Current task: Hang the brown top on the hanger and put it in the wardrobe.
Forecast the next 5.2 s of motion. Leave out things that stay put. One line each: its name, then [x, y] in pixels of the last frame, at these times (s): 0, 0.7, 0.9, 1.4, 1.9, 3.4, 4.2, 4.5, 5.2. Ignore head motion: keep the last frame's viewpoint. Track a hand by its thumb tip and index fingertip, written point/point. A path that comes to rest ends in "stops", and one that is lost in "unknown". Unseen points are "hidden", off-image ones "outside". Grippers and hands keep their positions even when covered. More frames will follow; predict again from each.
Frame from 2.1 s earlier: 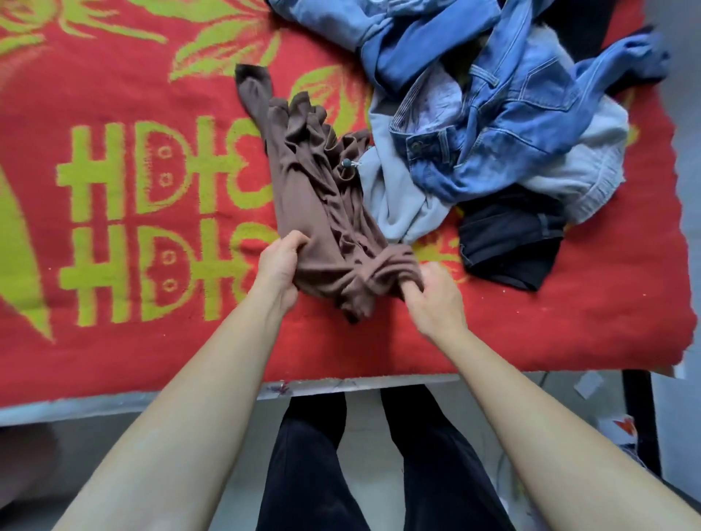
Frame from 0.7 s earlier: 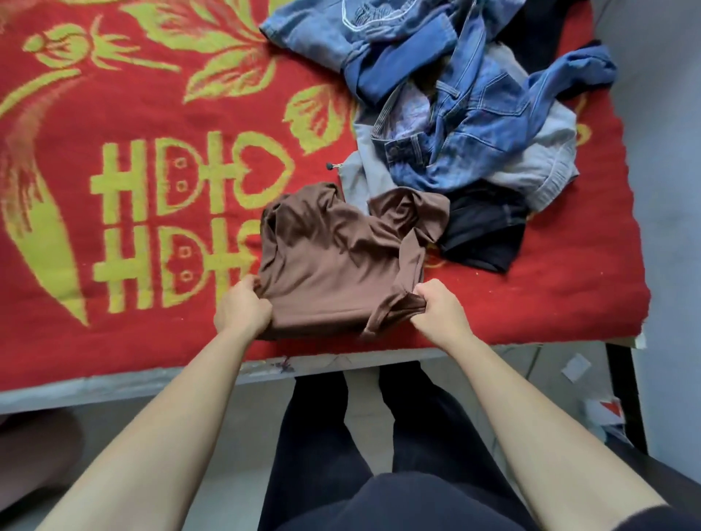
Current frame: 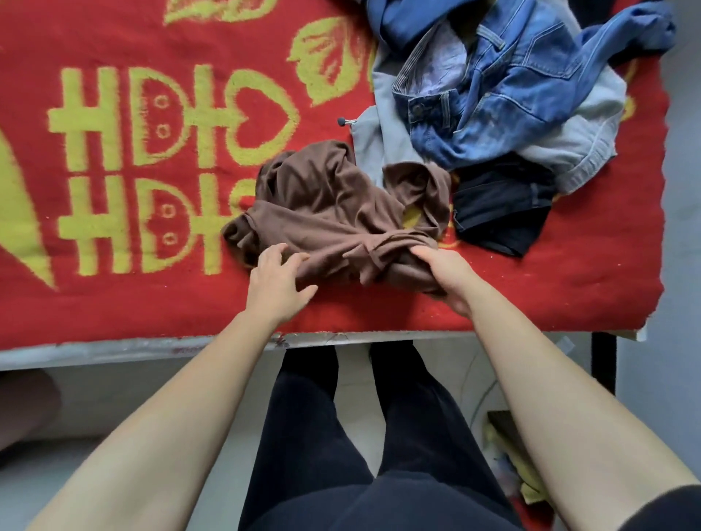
left hand: [315, 286]/[303, 253] [284, 230]/[287, 248] [294, 239]/[291, 251] [269, 177]/[270, 177] unknown
right hand: [411, 247]/[405, 250] [438, 254]/[446, 225] [375, 253]/[394, 228] [406, 174]/[413, 168] unknown

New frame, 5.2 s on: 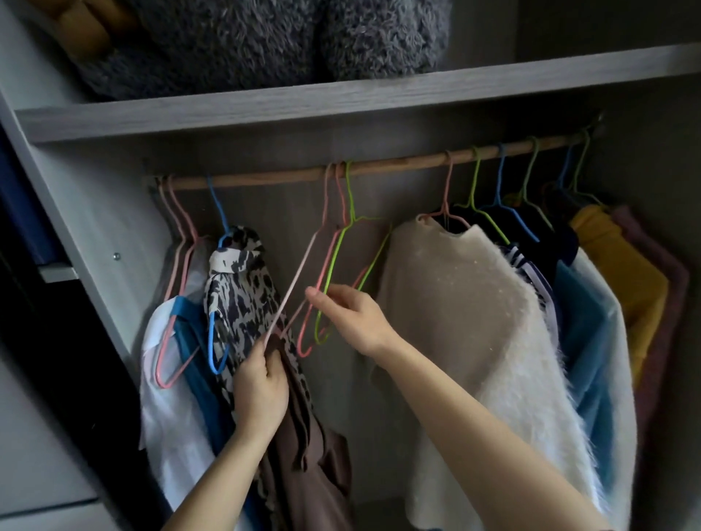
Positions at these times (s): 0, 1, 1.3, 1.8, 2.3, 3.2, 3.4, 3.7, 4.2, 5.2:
brown long-sleeved top: [312, 460] [292, 492] [293, 491] [292, 496] outside outside outside outside outside outside
lime green hanger: [348, 257] [383, 248] [392, 250] [398, 247] [415, 282] outside outside outside outside outside
pale pink hanger: [298, 279] [282, 282] [279, 282] [287, 285] [312, 313] stops
coral pink hanger: [326, 279] [345, 292] stops
left hand: [271, 352]/[273, 334] [257, 354]/[259, 338] [256, 352]/[261, 344] [253, 353]/[257, 342] [272, 380]/[260, 374] outside outside outside outside outside
right hand: [309, 291]/[316, 294] [404, 291]/[402, 286] [416, 270]/[413, 276] [429, 265]/[415, 269] [419, 328]/[435, 365] outside outside outside outside outside

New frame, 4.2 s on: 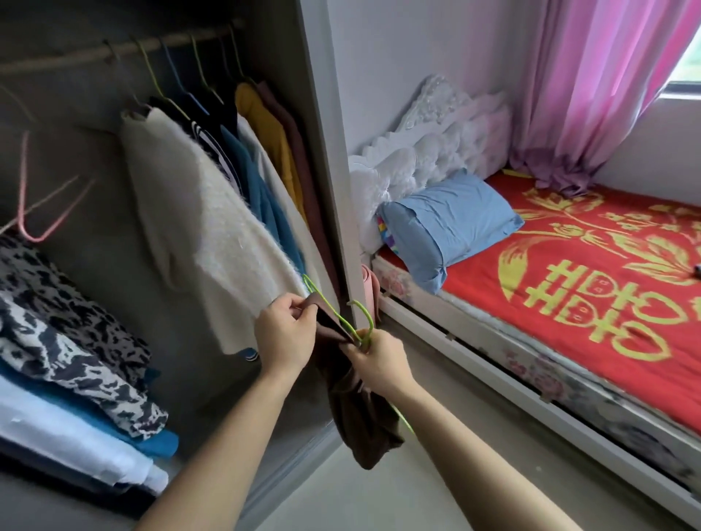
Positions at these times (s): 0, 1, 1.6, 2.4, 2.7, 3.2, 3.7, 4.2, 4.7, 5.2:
brown long-sleeved top: [356, 405] [307, 391] [299, 343] [278, 358] [262, 362] [267, 358] [262, 360] [269, 352] [277, 345] [293, 351]
lime green hanger: [356, 337] [384, 312] [359, 337] [322, 277] [320, 272] [311, 241] [288, 244] [271, 231] [275, 235] [282, 234]
left hand: [309, 301]/[308, 311] [281, 274]/[283, 278] [302, 251]/[306, 259] [267, 228]/[264, 239] [270, 223]/[269, 235] [258, 206]/[258, 219] [233, 223]/[235, 235] [205, 221]/[212, 239] [212, 224]/[215, 244] [215, 220]/[219, 242]
right hand: [343, 344]/[352, 349] [378, 296]/[375, 312] [337, 298]/[340, 309] [346, 255]/[348, 272] [343, 251]/[341, 251] [292, 306]/[292, 289] [334, 325]/[348, 321] [376, 313]/[384, 302] [399, 282]/[414, 282] [401, 278]/[408, 260]

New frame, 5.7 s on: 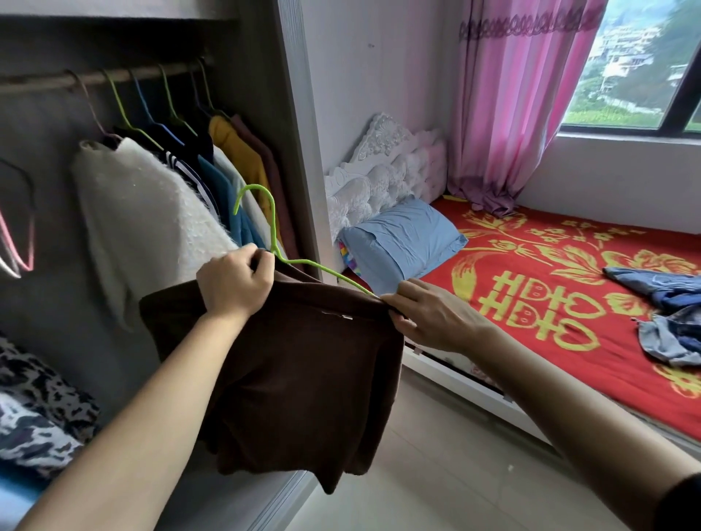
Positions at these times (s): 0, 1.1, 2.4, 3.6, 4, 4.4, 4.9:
brown long-sleeved top: [301, 378] [343, 383] [329, 379] [314, 394] [309, 385] [297, 385] [268, 379]
lime green hanger: [287, 272] [317, 272] [312, 282] [300, 287] [276, 276] [263, 271] [235, 254]
left hand: [261, 249]/[255, 272] [291, 262]/[288, 288] [236, 274]/[250, 271] [299, 186]/[295, 231] [269, 170]/[260, 213] [256, 165]/[249, 209] [153, 201]/[160, 205]
right hand: [389, 309]/[379, 296] [358, 272]/[346, 259] [370, 281]/[393, 295] [344, 289]/[339, 277] [372, 267]/[368, 257] [379, 262]/[381, 271] [306, 249]/[309, 253]

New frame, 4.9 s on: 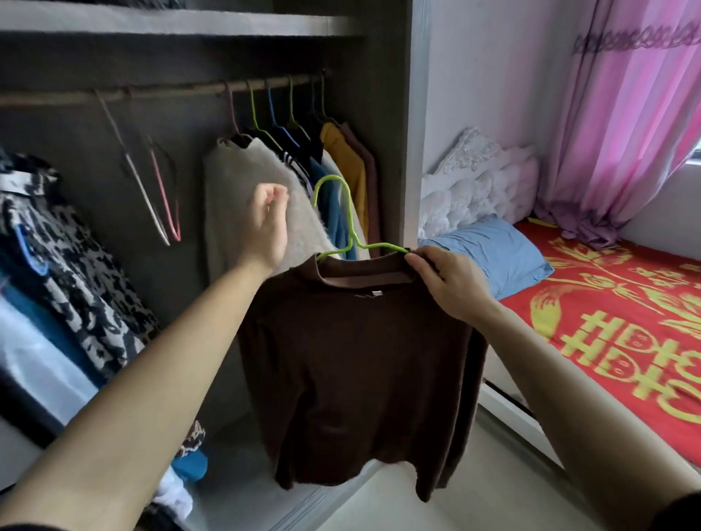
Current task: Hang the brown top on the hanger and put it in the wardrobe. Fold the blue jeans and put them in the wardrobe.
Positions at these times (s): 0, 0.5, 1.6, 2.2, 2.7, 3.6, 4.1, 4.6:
brown long-sleeved top: [361, 372] [347, 335] [303, 309] [260, 220] [236, 237] [224, 221] hidden hidden
lime green hanger: [356, 250] [355, 221] [274, 195] [227, 122] [198, 127] [201, 131] hidden hidden
pale pink hanger: [146, 197] [146, 197] [146, 197] [131, 236] hidden hidden hidden hidden
coral pink hanger: [166, 192] [166, 192] [166, 192] [150, 222] [144, 220] [169, 213] hidden hidden
left hand: [287, 194]/[288, 198] [251, 281]/[251, 285] [215, 229]/[217, 248] [161, 131]/[146, 96] [155, 134]/[142, 90] [359, 204]/[355, 174] outside outside
right hand: [410, 254]/[409, 259] [414, 233]/[418, 250] [329, 202]/[332, 209] [258, 129]/[266, 137] [227, 143]/[238, 150] [439, 241]/[462, 218] outside outside

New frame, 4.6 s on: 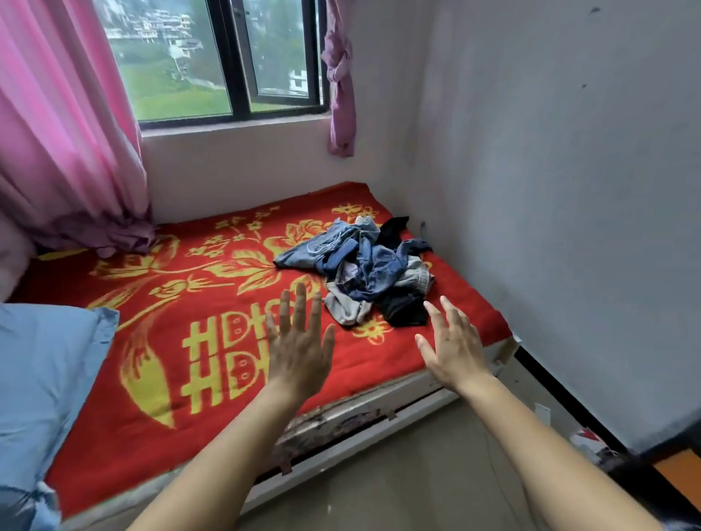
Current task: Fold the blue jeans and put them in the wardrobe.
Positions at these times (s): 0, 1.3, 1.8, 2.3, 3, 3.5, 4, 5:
blue jeans: [375, 268] [375, 268] [375, 268] [369, 279] [360, 287] [363, 291] [349, 263] [266, 228]
light gray sweatpants: [345, 307] [345, 307] [340, 299] [329, 314] stops
left hand: [333, 326]/[316, 294] [361, 304]/[345, 280] [322, 316]/[323, 314] [316, 344]/[310, 339] [311, 297]/[311, 305] [335, 306]/[334, 304] [304, 267]/[304, 260] [167, 172]/[156, 165]
right hand: [417, 333]/[429, 301] [391, 293]/[393, 277] [367, 295]/[358, 270] [370, 316]/[373, 310] [366, 324]/[382, 316] [390, 323]/[389, 315] [378, 263]/[381, 249] [305, 182]/[315, 180]

